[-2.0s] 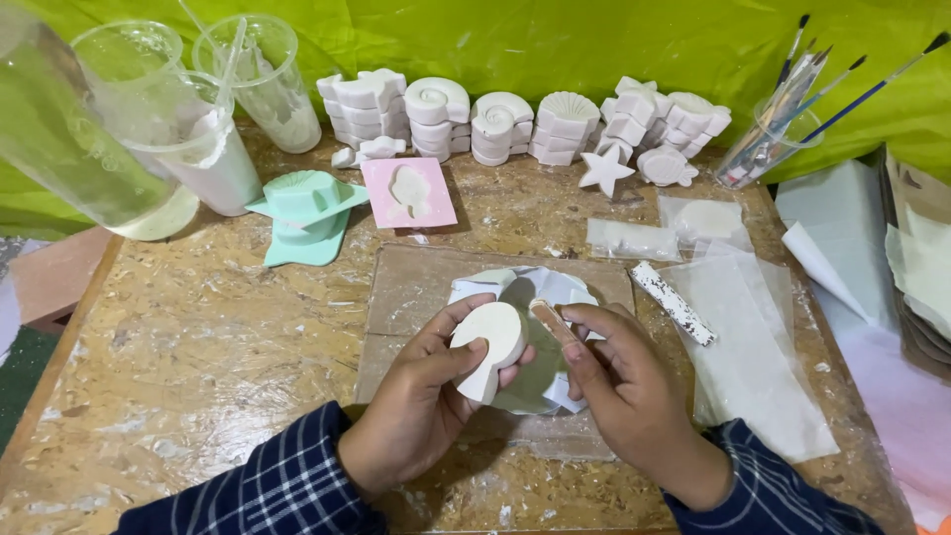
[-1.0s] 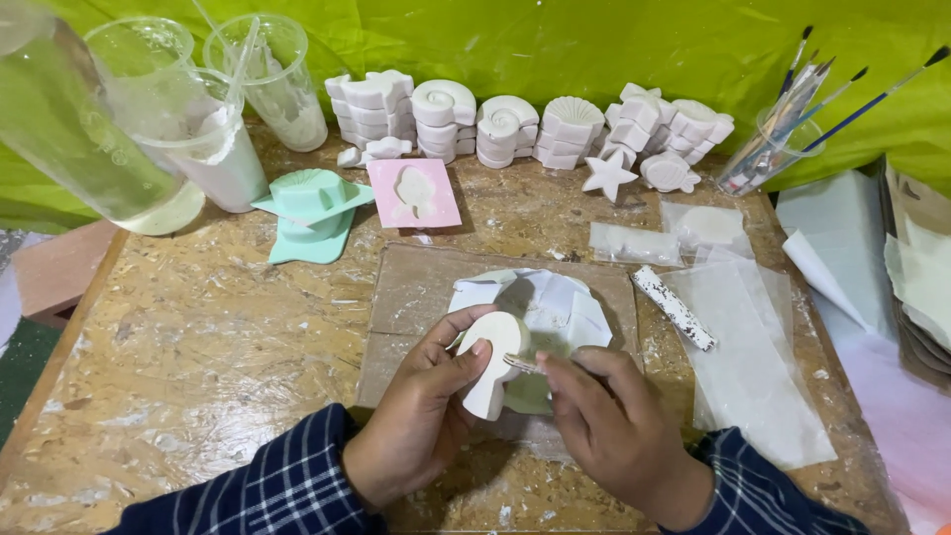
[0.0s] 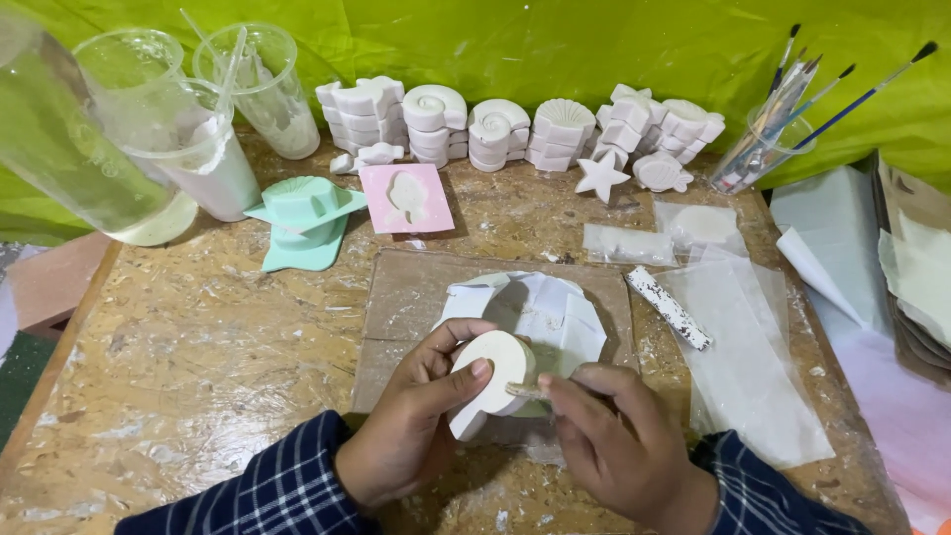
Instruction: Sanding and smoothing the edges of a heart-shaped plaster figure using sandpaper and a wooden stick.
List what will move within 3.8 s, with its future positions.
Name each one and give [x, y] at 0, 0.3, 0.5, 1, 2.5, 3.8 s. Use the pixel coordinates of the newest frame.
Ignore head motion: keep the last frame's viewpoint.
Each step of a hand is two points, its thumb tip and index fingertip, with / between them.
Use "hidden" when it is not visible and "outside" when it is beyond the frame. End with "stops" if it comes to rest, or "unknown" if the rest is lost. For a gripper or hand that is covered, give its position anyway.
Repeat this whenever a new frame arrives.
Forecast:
sandpaper-wrapped wooden stick: [529, 391] [528, 383] [508, 413] [518, 401] [514, 398] [517, 390]
left hand: [489, 365]/[499, 339] [489, 364]/[500, 329] [486, 361]/[486, 325] [486, 360]/[495, 333] [487, 357]/[481, 318] [493, 372]/[498, 321]
right hand: [565, 403]/[554, 375] [566, 397]/[554, 368] [550, 424]/[530, 397] [558, 415]/[543, 385] [554, 410]/[535, 382] [553, 403]/[545, 376]

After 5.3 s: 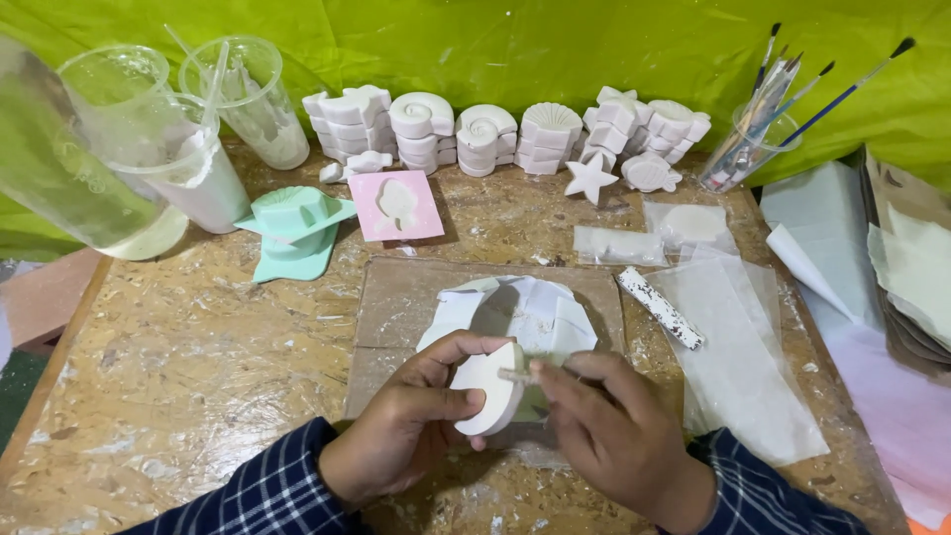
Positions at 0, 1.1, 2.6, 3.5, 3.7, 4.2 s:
white spiral-shell plaster figure: [487, 388] [478, 362] [469, 354] stops
sandpaper-wrapped wooden stick: [520, 376] [527, 336] [514, 349] [503, 366] [505, 361] [493, 380]
left hand: [486, 401]/[508, 351] [484, 365]/[477, 327] [481, 364]/[475, 293] [473, 353]/[463, 298] [479, 358]/[468, 309] [467, 345]/[448, 307]
right hand: [565, 392]/[549, 364] [568, 353]/[549, 326] [558, 361]/[537, 339] [553, 379]/[529, 357] [560, 374]/[529, 352] [543, 392]/[516, 372]

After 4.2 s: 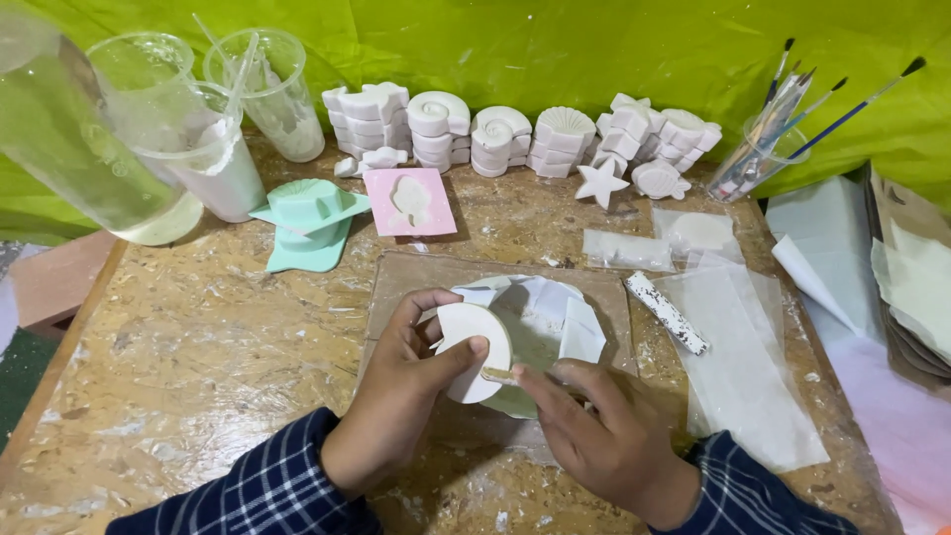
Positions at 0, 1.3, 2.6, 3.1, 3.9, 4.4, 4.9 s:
white spiral-shell plaster figure: [474, 351] [484, 371] [479, 356] [472, 346] [493, 368] [481, 353] [480, 347]
sandpaper-wrapped wooden stick: [502, 376] [543, 384] [524, 345] [501, 375] [537, 345] [527, 357] [506, 367]
left hand: [479, 340]/[460, 303] [493, 355]/[485, 329] [482, 346]/[455, 324] [472, 335]/[445, 315] [490, 352]/[484, 332] [476, 335]/[462, 319] [474, 337]/[454, 313]
right hand: [551, 390]/[527, 368] [518, 424]/[553, 351] [557, 368]/[549, 340] [536, 400]/[529, 368] [570, 370]/[561, 343] [556, 381]/[555, 362] [536, 398]/[534, 365]

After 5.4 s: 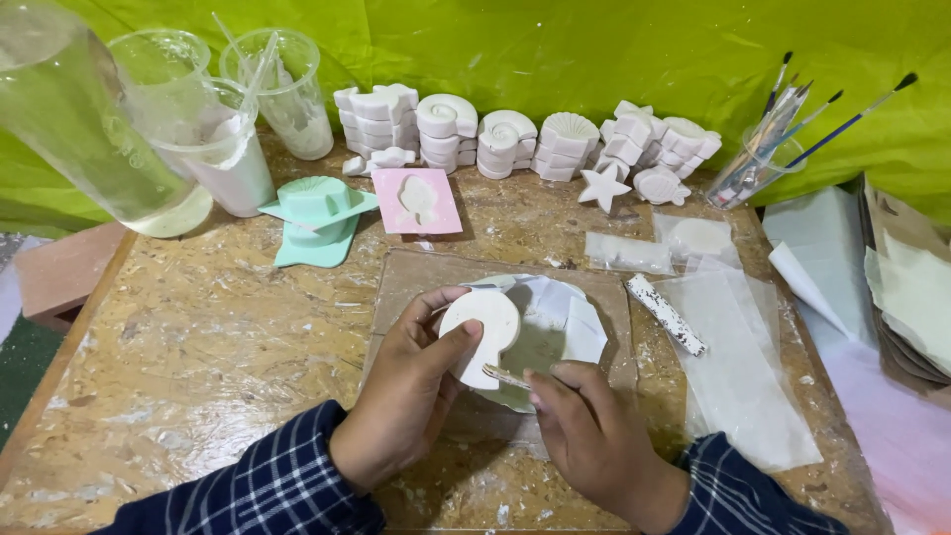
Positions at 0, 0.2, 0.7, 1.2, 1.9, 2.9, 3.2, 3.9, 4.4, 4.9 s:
white spiral-shell plaster figure: [480, 333] [483, 338] [490, 336] [500, 341] [514, 353] [502, 337] [496, 331] [490, 330] [484, 328] [483, 342]
sandpaper-wrapped wooden stick: [508, 377] [512, 371] [530, 342] [538, 340] [534, 322] [505, 364] [502, 376] [520, 353] [515, 367] [511, 401]
left hand: [471, 322]/[470, 291] [475, 327]/[472, 298] [484, 353]/[471, 297] [499, 377]/[492, 293] [514, 391]/[522, 299] [486, 366]/[494, 285] [470, 336]/[483, 281] [481, 344]/[481, 281] [473, 343]/[477, 282] [487, 354]/[466, 305]
right hand: [542, 402]/[536, 372] [540, 401]/[538, 368] [561, 372]/[558, 342] [557, 379]/[554, 347] [572, 353]/[562, 327] [539, 390]/[533, 363] [539, 391]/[535, 369] [558, 375]/[546, 350] [549, 390]/[538, 362] [513, 434]/[535, 383]

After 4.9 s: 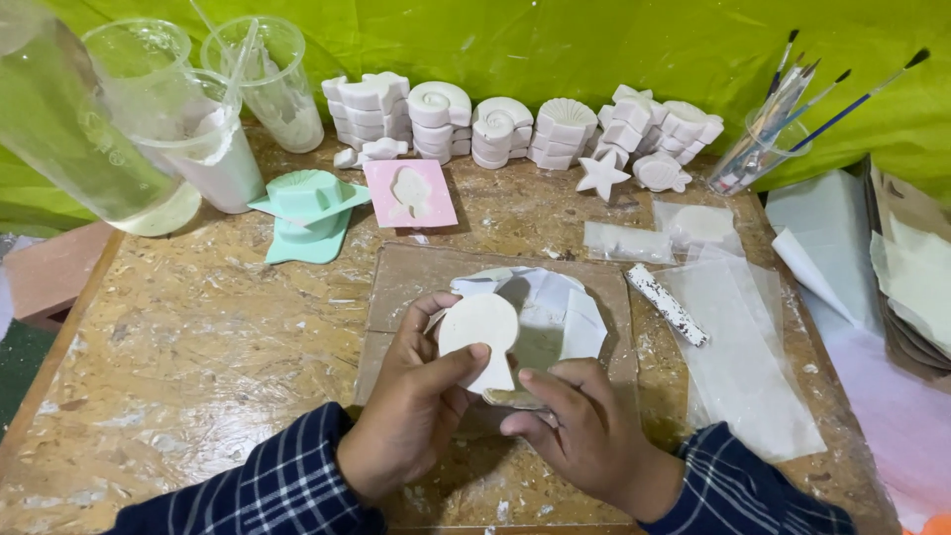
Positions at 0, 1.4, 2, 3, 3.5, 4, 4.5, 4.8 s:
sandpaper-wrapped wooden stick: [508, 397] [496, 383] [498, 387] [511, 359] [512, 360] [507, 362] [516, 355] [515, 362]
left hand: [483, 350]/[461, 300] [485, 334]/[480, 307] [476, 330]/[454, 327] [475, 327]/[483, 296] [479, 332]/[483, 294] [491, 355]/[481, 301] [484, 338]/[470, 317] [477, 335]/[458, 318]
right hand: [511, 429]/[533, 378] [528, 404]/[526, 380] [530, 404]/[528, 383] [537, 385]/[544, 360] [537, 384]/[541, 358] [535, 391]/[541, 362] [540, 381]/[547, 353] [541, 384]/[545, 357]

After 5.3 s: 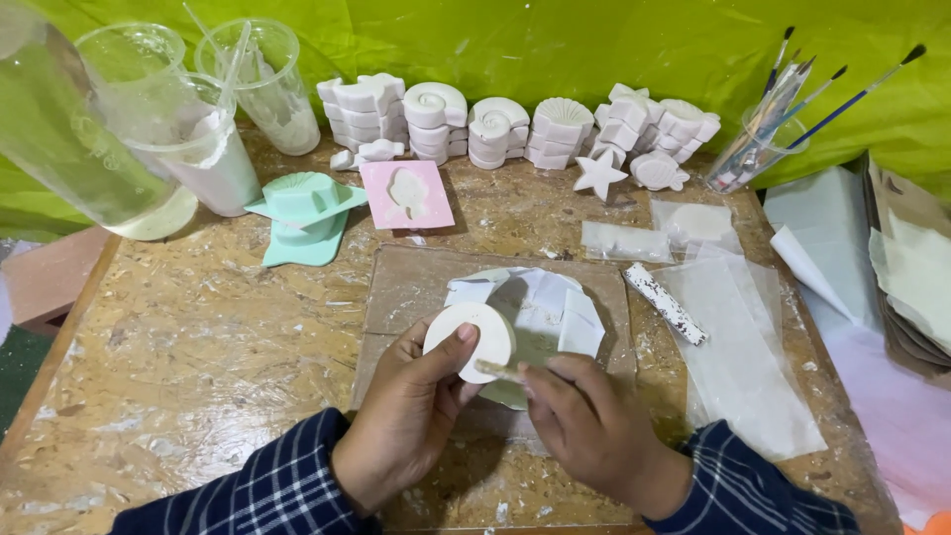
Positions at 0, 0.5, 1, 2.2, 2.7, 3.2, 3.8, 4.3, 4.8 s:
white spiral-shell plaster figure: [471, 340] [474, 342] [490, 338] [503, 345] [485, 329] [496, 340] [508, 349] [511, 352] [493, 335]
sandpaper-wrapped wooden stick: [499, 370] [486, 384] [505, 350] [495, 361] [495, 367] [532, 323] [525, 323] [526, 320] [500, 356]
left hand: [473, 331]/[475, 317] [466, 328]/[462, 310] [500, 386]/[480, 284] [511, 395]/[503, 286] [484, 381]/[472, 268] [489, 396]/[485, 284] [514, 412]/[503, 288] [521, 410]/[505, 288] [469, 393]/[485, 278]
right hand: [529, 394]/[533, 367] [523, 402]/[517, 379] [548, 382]/[537, 352] [545, 396]/[522, 363] [551, 390]/[524, 365] [562, 358]/[556, 331] [559, 362]/[548, 330] [570, 355]/[554, 326] [547, 383]/[530, 350]

